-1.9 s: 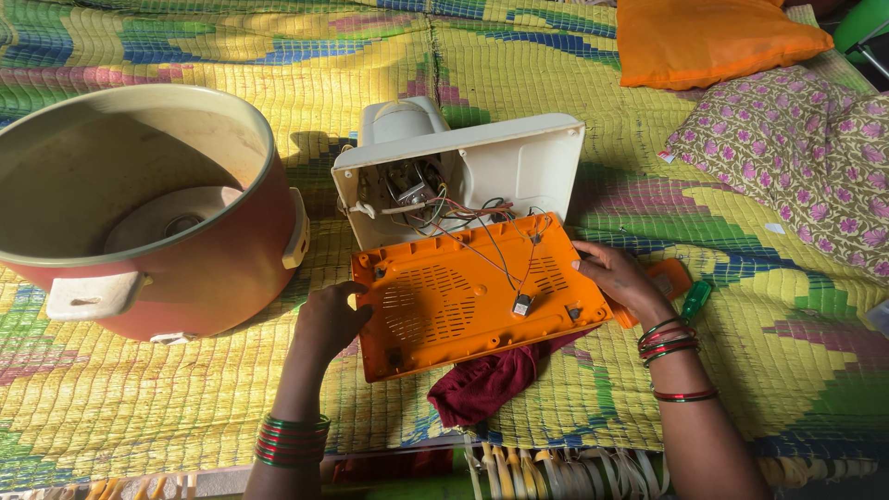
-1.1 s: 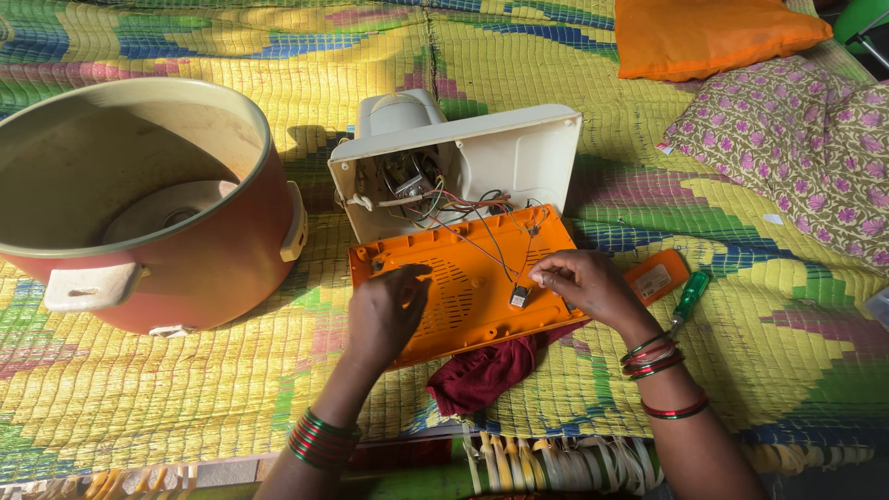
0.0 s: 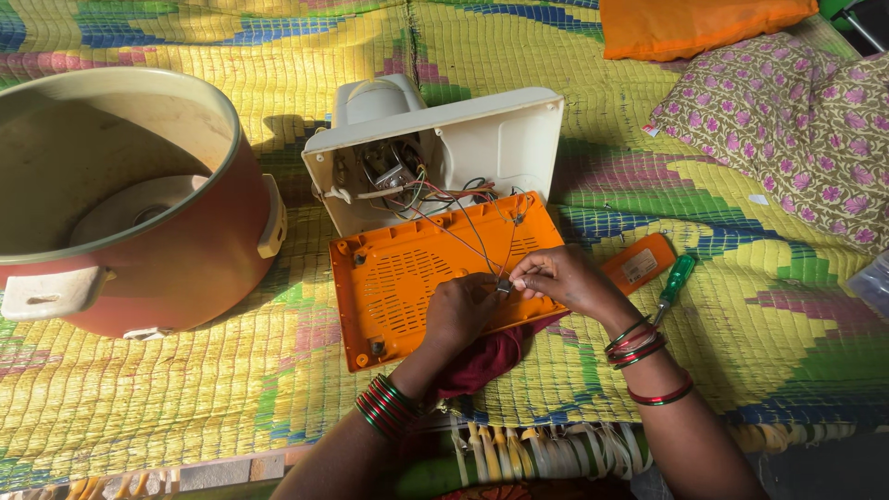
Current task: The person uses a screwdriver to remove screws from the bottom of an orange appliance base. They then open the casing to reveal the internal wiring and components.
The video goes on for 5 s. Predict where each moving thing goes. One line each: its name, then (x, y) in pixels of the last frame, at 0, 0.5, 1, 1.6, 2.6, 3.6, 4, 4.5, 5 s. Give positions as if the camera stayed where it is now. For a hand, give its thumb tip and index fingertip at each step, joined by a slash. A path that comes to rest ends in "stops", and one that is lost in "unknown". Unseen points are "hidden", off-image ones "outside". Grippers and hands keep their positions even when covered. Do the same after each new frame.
left hand: (502, 294)/(494, 281) (502, 294)/(495, 281) (500, 293)/(495, 281) (492, 280)/(492, 275) (486, 283)/(490, 278) (487, 285)/(488, 279) (486, 285)/(488, 280) (491, 285)/(490, 277) (493, 284)/(493, 272)
right hand: (518, 282)/(514, 279) (531, 271)/(521, 267) (513, 275)/(507, 278) (506, 262)/(509, 261) (499, 270)/(509, 251) (504, 280)/(503, 269) (501, 284)/(501, 272) (508, 278)/(511, 253) (509, 277)/(514, 257)

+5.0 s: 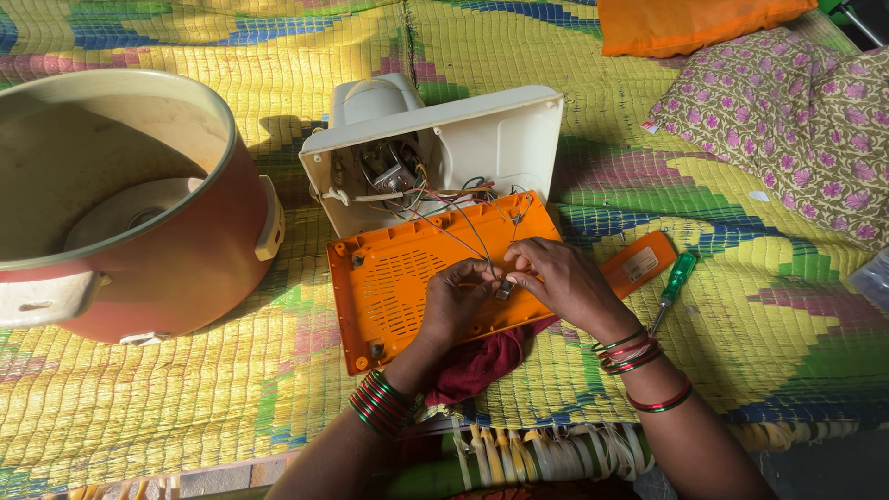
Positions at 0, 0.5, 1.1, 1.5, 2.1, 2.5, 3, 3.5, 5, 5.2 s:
left hand: (494, 286)/(493, 273) (495, 286)/(492, 278) (496, 287)/(491, 276) (494, 285)/(489, 278) (493, 285)/(482, 267) (485, 287)/(480, 270) (485, 279)/(483, 271) (483, 279)/(482, 269) (416, 238)/(416, 228) (415, 238)/(415, 229)
right hand: (510, 278)/(515, 258) (510, 279)/(512, 259) (509, 285)/(507, 268) (503, 285)/(505, 271) (498, 286)/(504, 275) (501, 281)/(507, 278) (499, 284)/(502, 273) (497, 285)/(505, 276) (672, 263)/(684, 247) (666, 267)/(681, 250)

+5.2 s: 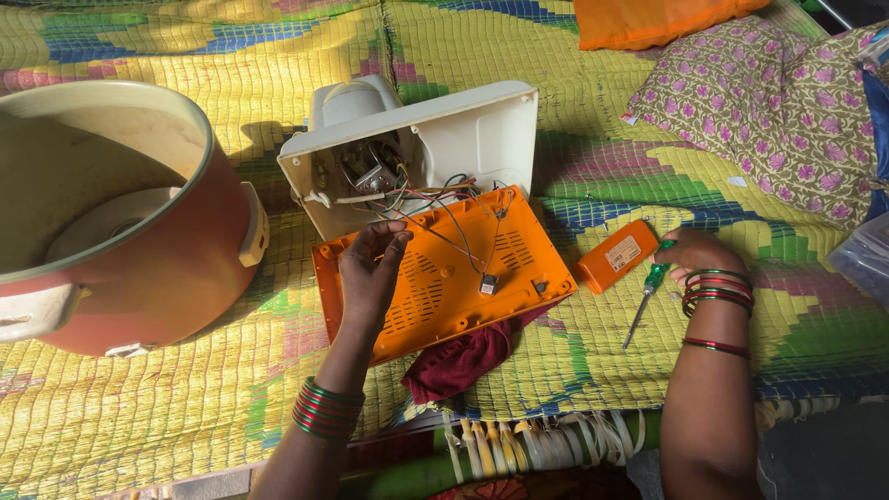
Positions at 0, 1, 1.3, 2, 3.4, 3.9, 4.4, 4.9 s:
green-handled screwdriver: (653, 279) (538, 190) (448, 172) (397, 189) (389, 194) (389, 195) (383, 196) (370, 203)
left hand: (401, 239)/(401, 229) (394, 232)/(390, 220) (362, 225)/(343, 205) (338, 221)/(303, 195) stops
right hand: (653, 258)/(667, 241) (580, 179)/(587, 165) (480, 169)/(488, 157) (427, 198)/(438, 188) (417, 211)/(425, 198) (417, 211)/(427, 199) (411, 217)/(419, 205) (400, 223)/(407, 208)

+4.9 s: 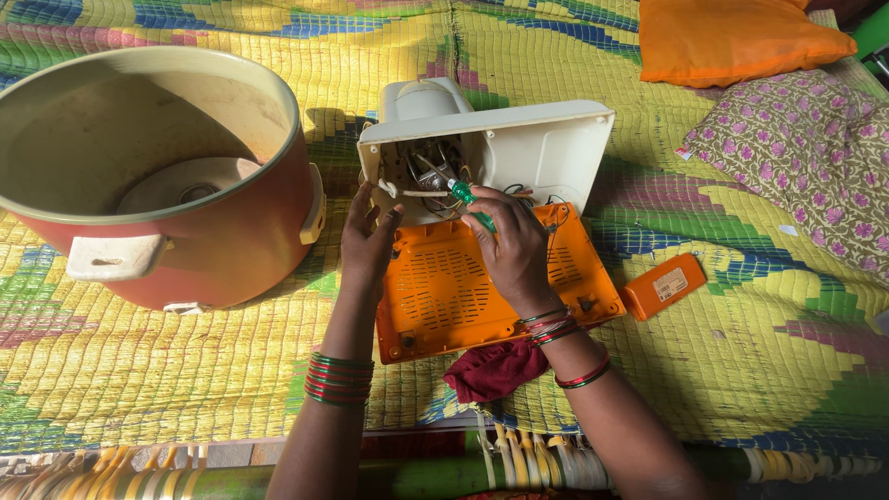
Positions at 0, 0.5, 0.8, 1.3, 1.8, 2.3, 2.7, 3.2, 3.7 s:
green-handled screwdriver: (461, 192) (456, 197) (454, 200) (459, 202) (468, 196) (465, 203) (493, 195) (494, 195) (654, 212)
right hand: (466, 218)/(477, 205) (458, 225)/(467, 211) (462, 222)/(471, 210) (467, 222)/(477, 210) (473, 220)/(484, 208) (473, 221)/(484, 210) (503, 207)/(519, 192) (500, 208)/(517, 197) (672, 222)/(685, 222)

